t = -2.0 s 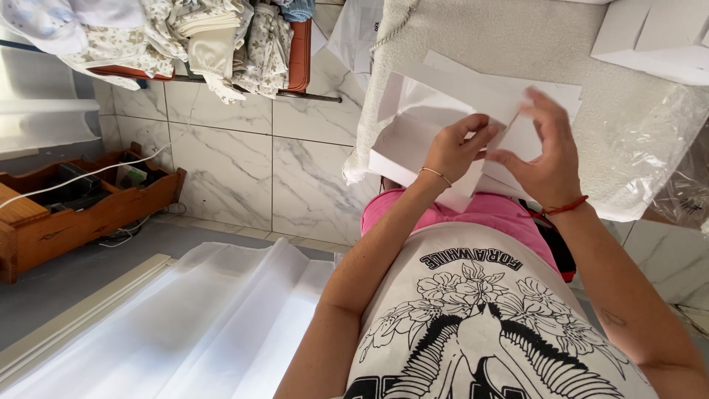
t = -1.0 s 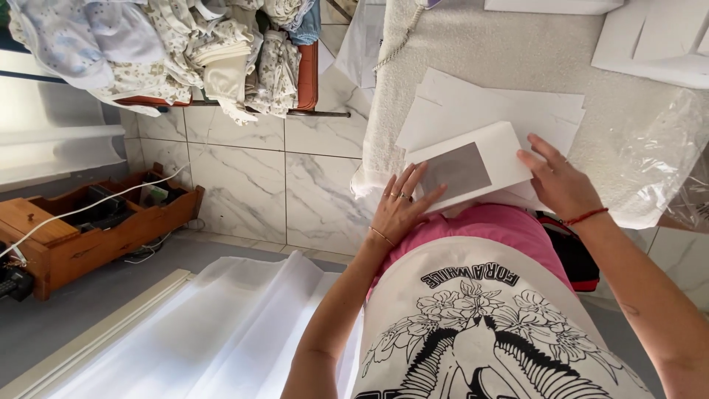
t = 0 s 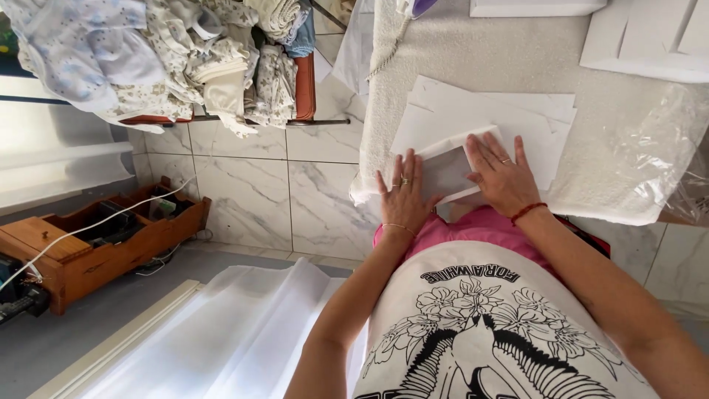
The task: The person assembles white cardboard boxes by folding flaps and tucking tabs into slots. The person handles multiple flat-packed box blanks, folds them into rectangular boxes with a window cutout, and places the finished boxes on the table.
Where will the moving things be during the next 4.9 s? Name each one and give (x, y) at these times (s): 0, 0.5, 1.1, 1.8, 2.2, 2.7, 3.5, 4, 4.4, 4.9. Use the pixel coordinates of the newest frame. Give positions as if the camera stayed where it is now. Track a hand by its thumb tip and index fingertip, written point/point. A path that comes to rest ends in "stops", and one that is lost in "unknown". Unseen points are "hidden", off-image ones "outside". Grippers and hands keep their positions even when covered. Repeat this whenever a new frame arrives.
white cardboard box with window: (454, 168) (466, 170) (476, 173) (585, 23) outside hidden hidden hidden hidden hidden
white cardboard box blank with window: (487, 116) (487, 116) (487, 116) (487, 116) (487, 116) (488, 137) (483, 158) (480, 134) (481, 135) (478, 112)
left hand: (444, 195)/(419, 158) (446, 152)/(440, 129) (456, 142)/(453, 137) (476, 77)/(454, 27) outside (417, 145)/(402, 119) (393, 168)/(382, 174) (375, 166)/(388, 172) (409, 169)/(397, 146) (462, 187)/(441, 144)
right hand: (466, 177)/(468, 142) (472, 146)/(471, 128) (489, 152)/(487, 146) (606, 92)/(678, 31) outside (544, 168)/(557, 152) (572, 174)/(576, 158) (537, 197)/(555, 182) (539, 180)/(559, 173) (481, 173)/(498, 142)

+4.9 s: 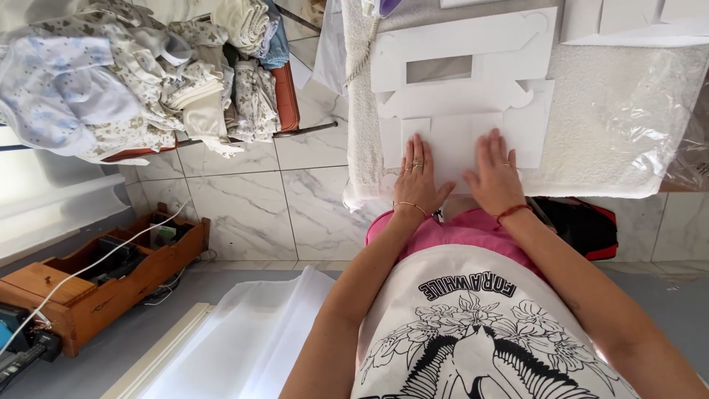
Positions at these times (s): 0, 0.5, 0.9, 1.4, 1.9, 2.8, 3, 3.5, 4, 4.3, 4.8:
white cardboard box blank with window: (460, 109) (460, 114) (454, 118) (457, 116) (449, 121) (435, 119) (442, 116) (453, 112) stops
left hand: (454, 185)/(426, 144) (388, 186)/(376, 180) (397, 194)/(388, 186) (413, 196)/(421, 184) (402, 188)/(421, 169) (408, 181)/(391, 147) (392, 189)/(412, 184) (538, 147)/(512, 141) (503, 150)/(504, 137) (496, 148)/(496, 136) (499, 155)/(503, 142)
right hand: (471, 169)/(484, 136) (523, 176)/(533, 168) (509, 186)/(524, 175) (491, 194)/(484, 180) (498, 181)/(492, 173) (493, 182)/(500, 147) (493, 183)/(482, 164) (497, 189)/(501, 186) (504, 191)/(505, 182) (503, 195)/(504, 188) (514, 170)/(504, 166)

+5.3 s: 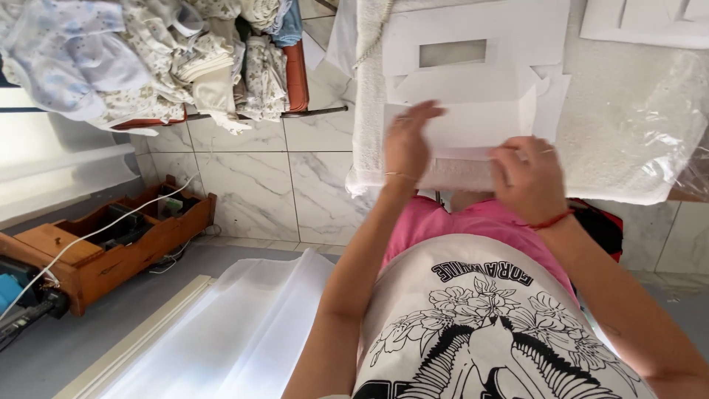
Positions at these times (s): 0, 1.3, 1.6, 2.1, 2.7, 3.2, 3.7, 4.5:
white cardboard box blank with window: (465, 100) (469, 105) (471, 104) (472, 104) (455, 130) (459, 136) (461, 129) (460, 141)
left hand: (418, 134)/(444, 113) (436, 137)/(436, 134) (437, 134)/(437, 133) (446, 141)/(442, 151) (388, 153)/(380, 148) (391, 148)/(384, 144) (439, 158)/(427, 131) (498, 173)/(496, 170)
right hand: (491, 161)/(489, 154) (432, 165)/(440, 153) (439, 167)/(446, 156) (441, 175)/(446, 169) (525, 124)/(530, 115) (521, 129)/(526, 124) (482, 151)/(494, 130) (498, 135)/(507, 133)

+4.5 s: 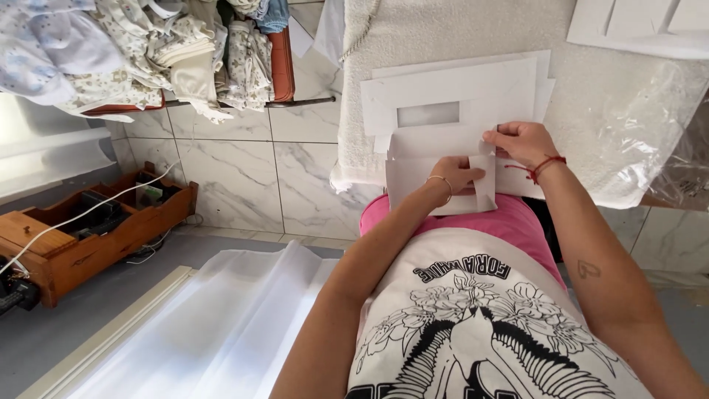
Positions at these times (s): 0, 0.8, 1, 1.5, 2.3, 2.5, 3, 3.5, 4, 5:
white cardboard box blank with window: (445, 139) (446, 155) (445, 149) (454, 150) (439, 160) (463, 139) (453, 132) (445, 140) (445, 127) (444, 150)
left hand: (482, 172)/(479, 169) (497, 172)/(499, 163) (492, 176)/(491, 164) (498, 162)/(497, 164) (495, 174)/(480, 158) (465, 171)/(461, 162) (384, 166)/(391, 151) (388, 160)/(387, 164) (385, 150)/(386, 158) (386, 146)/(375, 137)
right hand: (483, 135)/(491, 132) (496, 164)/(496, 154) (493, 165)/(498, 150) (503, 168)/(505, 152) (487, 179)/(491, 149) (506, 166)/(512, 145) (418, 129)/(399, 126) (403, 117)/(405, 128) (422, 95)/(408, 105) (389, 128)/(377, 137)

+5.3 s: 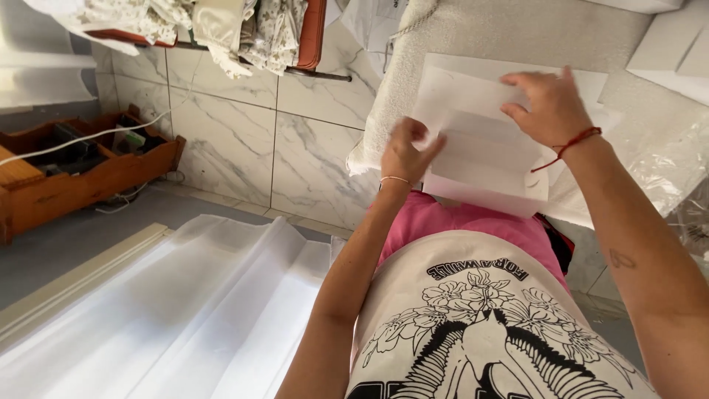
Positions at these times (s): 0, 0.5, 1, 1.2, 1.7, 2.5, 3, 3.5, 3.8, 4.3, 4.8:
white cardboard box blank with window: (493, 144) (502, 148) (511, 147) (511, 152) (519, 138) (498, 134) (491, 146) (490, 142) (494, 147) (491, 147) (491, 155)
left hand: (441, 142)/(424, 135) (464, 123)/(488, 82) (488, 69)/(473, 65) (484, 71)/(455, 64) (485, 109)/(469, 56) (427, 128)/(389, 117) (418, 152)/(398, 131) (477, 158)/(452, 116) (476, 141)/(474, 120) (564, 127)/(541, 116) (533, 135)/(529, 134)
right hand: (499, 109)/(505, 80) (525, 129)/(537, 95) (577, 113)/(597, 94) (585, 105)/(601, 101) (582, 95)/(612, 64) (588, 130)/(593, 127) (553, 128)/(575, 126) (533, 138)/(524, 125) (539, 136)/(532, 125) (561, 92)/(564, 90) (556, 101)/(562, 95)

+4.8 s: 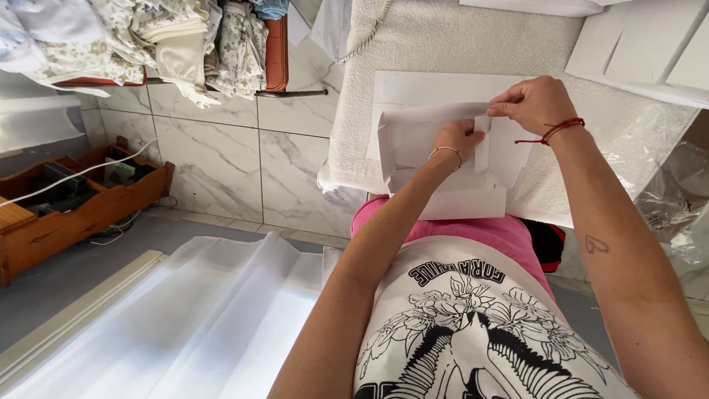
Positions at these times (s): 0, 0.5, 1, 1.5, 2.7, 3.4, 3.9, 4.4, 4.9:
white cardboard box blank with window: (441, 164) (459, 171) (460, 168) (459, 170) (451, 170) (451, 170) (457, 178) (470, 182) (472, 182)
left hand: (481, 140)/(478, 138) (494, 158)/(482, 158) (499, 152)/(493, 157) (509, 157)/(508, 147) (404, 159)/(385, 151) (395, 142)/(396, 140) (400, 152)/(408, 156) (412, 164)/(405, 169) (416, 159)/(411, 153)
right hand: (487, 110)/(494, 104) (511, 120)/(519, 121) (511, 125)/(522, 121) (512, 139)/(517, 132) (420, 128)/(409, 118) (423, 111)/(407, 113) (420, 126)/(415, 137) (419, 134)/(420, 138) (421, 134)/(418, 122)

